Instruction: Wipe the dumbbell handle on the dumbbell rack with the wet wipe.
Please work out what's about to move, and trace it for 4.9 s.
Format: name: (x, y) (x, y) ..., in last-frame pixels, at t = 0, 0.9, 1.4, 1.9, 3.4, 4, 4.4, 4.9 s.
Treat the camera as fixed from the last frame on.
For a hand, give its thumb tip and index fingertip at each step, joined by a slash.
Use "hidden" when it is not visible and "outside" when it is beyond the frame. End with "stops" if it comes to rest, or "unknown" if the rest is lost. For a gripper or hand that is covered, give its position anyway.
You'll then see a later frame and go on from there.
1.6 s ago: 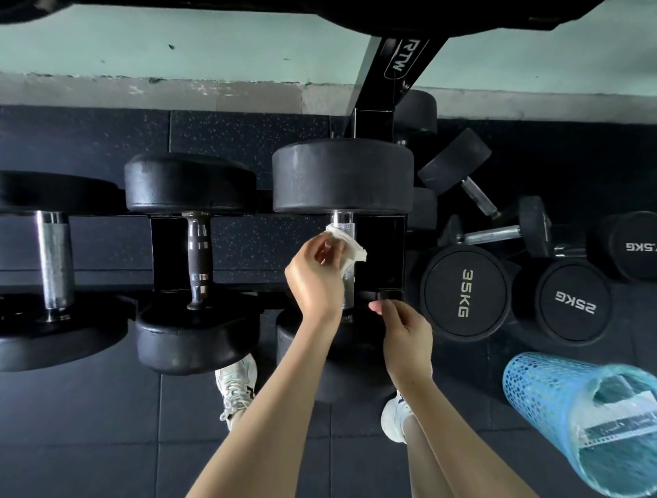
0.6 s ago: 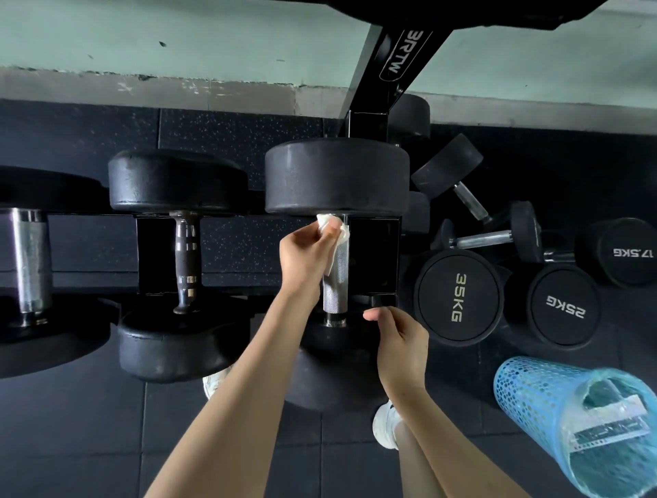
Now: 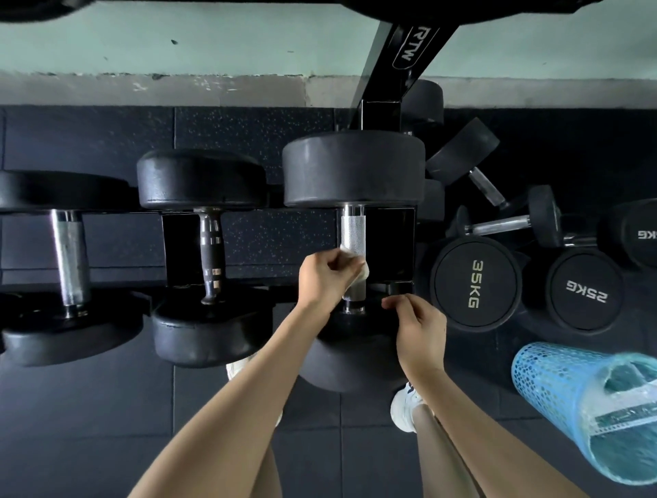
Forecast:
white wet wipe: (357, 267) (343, 295) (353, 243) (346, 226) (230, 298) (214, 262) (218, 230) (215, 267)
left hand: (362, 257)/(358, 268) (355, 298)/(349, 293) (362, 238)/(355, 253) (351, 212)/(355, 222) (248, 292)/(250, 278) (171, 270)/(171, 263) (193, 300)/(185, 282) (182, 327)/(187, 292)
right hand: (397, 300)/(381, 304) (400, 301)/(381, 306) (400, 303)/(383, 309) (401, 304)/(382, 308) (226, 304)/(262, 255) (213, 251)/(220, 280) (213, 231)/(226, 225) (211, 267)/(216, 282)

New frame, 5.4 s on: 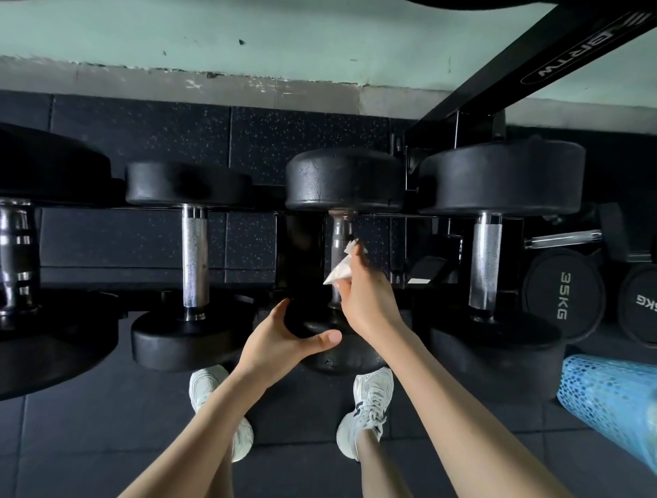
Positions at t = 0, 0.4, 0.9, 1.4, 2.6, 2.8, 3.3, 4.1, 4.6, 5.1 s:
white wet wipe: (341, 266) (343, 263) (345, 248) (344, 231) (345, 273) (345, 284) (344, 282) (349, 235) (349, 262) (344, 264)
left hand: (346, 333)/(315, 300) (343, 335)/(308, 302) (347, 333)/(295, 289) (342, 337)/(294, 287) (342, 335)/(315, 309) (346, 337)/(315, 305) (350, 334)/(307, 294) (341, 336)/(293, 289) (350, 333)/(308, 295) (348, 330)/(307, 294)
right hand: (338, 272)/(353, 237) (345, 255)/(353, 262) (345, 248)/(354, 262) (334, 219)/(340, 219) (334, 284)/(336, 281) (331, 299)/(340, 293) (325, 277)/(346, 284) (335, 220)/(343, 226) (330, 266)/(353, 274) (326, 265)/(350, 273)

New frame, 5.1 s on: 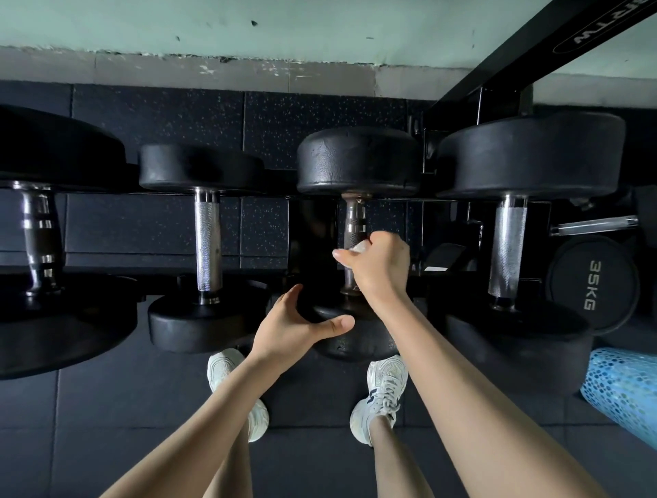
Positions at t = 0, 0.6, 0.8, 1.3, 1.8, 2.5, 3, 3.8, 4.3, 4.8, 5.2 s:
white wet wipe: (357, 249) (354, 217) (364, 215) (368, 270) (356, 269) (350, 242) (352, 222) (357, 219) (358, 210) (356, 218) (352, 245)
left hand: (360, 316)/(320, 280) (357, 321)/(303, 275) (352, 320)/(304, 274) (364, 319)/(314, 284) (325, 278)/(319, 263) (356, 234)/(354, 239) (351, 203)/(355, 213) (355, 201)/(358, 213) (347, 197)/(362, 209) (364, 204)/(353, 222) (365, 236)/(348, 248)
right hand: (338, 250)/(364, 258) (341, 199)/(359, 212) (351, 201)/(359, 206) (354, 247)/(362, 269) (368, 247)/(360, 250) (394, 278)/(370, 287) (398, 285)/(371, 289) (398, 285)/(374, 283) (398, 287)/(373, 287) stops

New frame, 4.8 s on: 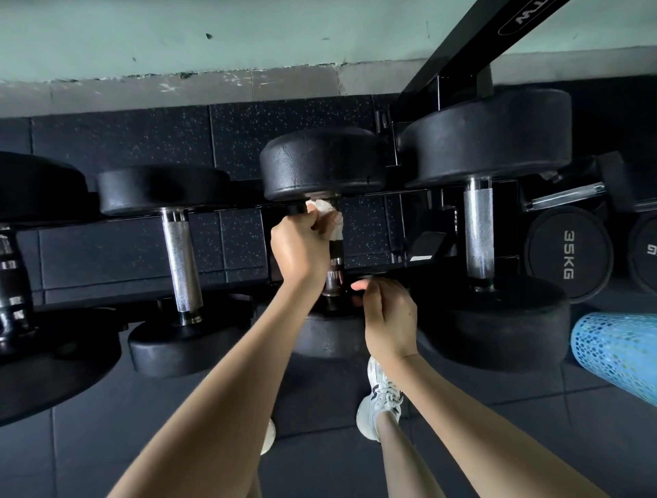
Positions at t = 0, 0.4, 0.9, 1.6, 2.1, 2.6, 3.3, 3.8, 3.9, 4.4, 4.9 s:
white wet wipe: (327, 219) (328, 246) (328, 260) (306, 287) (232, 292) (193, 269) (184, 226) (193, 297) (191, 292) (176, 233) (177, 285)
left hand: (333, 204)/(325, 223) (339, 236)/(325, 249) (335, 253)/(318, 278) (320, 291)/(284, 307) (211, 320)/(206, 289) (173, 336)/(144, 315) (167, 345)/(144, 337) (170, 343)/(152, 337) (170, 345)/(154, 337) (170, 343)/(151, 308) (167, 343)/(147, 308)
right hand: (377, 282)/(354, 285) (376, 284)/(353, 286) (375, 285)/(353, 287) (360, 273)/(356, 276) (220, 288)/(237, 253) (190, 267)/(193, 282) (170, 219)/(184, 230) (179, 302)/(202, 307) (178, 299)/(204, 302) (166, 216)/(182, 235) (174, 281)/(189, 304)

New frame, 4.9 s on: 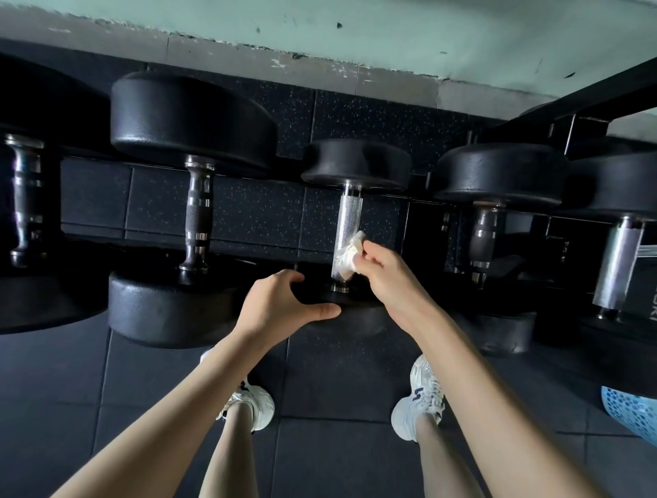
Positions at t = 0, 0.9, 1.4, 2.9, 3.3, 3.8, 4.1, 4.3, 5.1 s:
white wet wipe: (350, 255) (356, 208) (351, 235) (347, 230) (345, 214) (343, 238) (346, 200) (347, 200) (337, 268)
left hand: (337, 305)/(302, 270) (339, 308)/(306, 267) (338, 307)/(307, 270) (337, 217)/(328, 215) (347, 202)/(352, 217) (353, 233)/(346, 246) (351, 187)/(348, 197) (351, 193)/(355, 204) (347, 269)/(324, 284)
right hand: (349, 251)/(357, 275) (351, 201)/(348, 217) (343, 236)/(340, 239) (376, 278)/(368, 266) (372, 278)/(366, 264) (375, 277)/(366, 262) (376, 278)/(364, 262) stops

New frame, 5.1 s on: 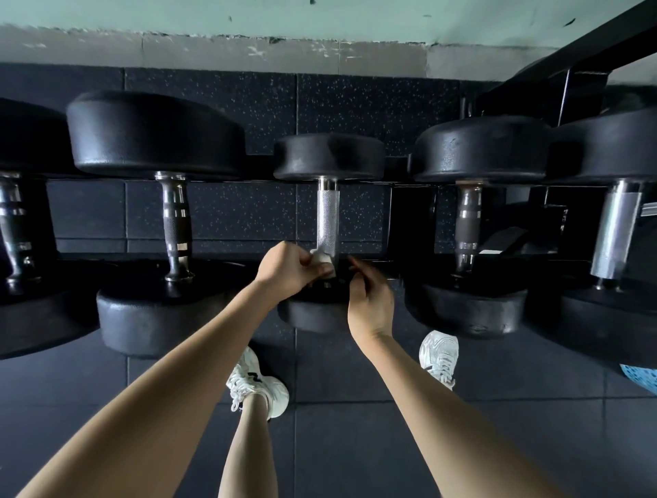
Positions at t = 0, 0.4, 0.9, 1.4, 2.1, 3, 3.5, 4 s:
white wet wipe: (322, 263) (331, 233) (327, 195) (329, 235) (216, 232) (173, 238) (174, 192) (173, 195)
left hand: (332, 263)/(310, 280) (345, 225)/(336, 233) (343, 196)/(330, 212) (339, 247)/(325, 242) (102, 265)/(108, 243) (152, 307)/(117, 257) (145, 303)/(118, 252) (145, 304)/(125, 259)
right hand: (357, 274)/(347, 258) (358, 274)/(349, 258) (358, 276)/(349, 257) (347, 265)/(351, 256) (233, 240)/(225, 255) (182, 225)/(179, 241) (173, 180)/(189, 201) (173, 185)/(177, 208)

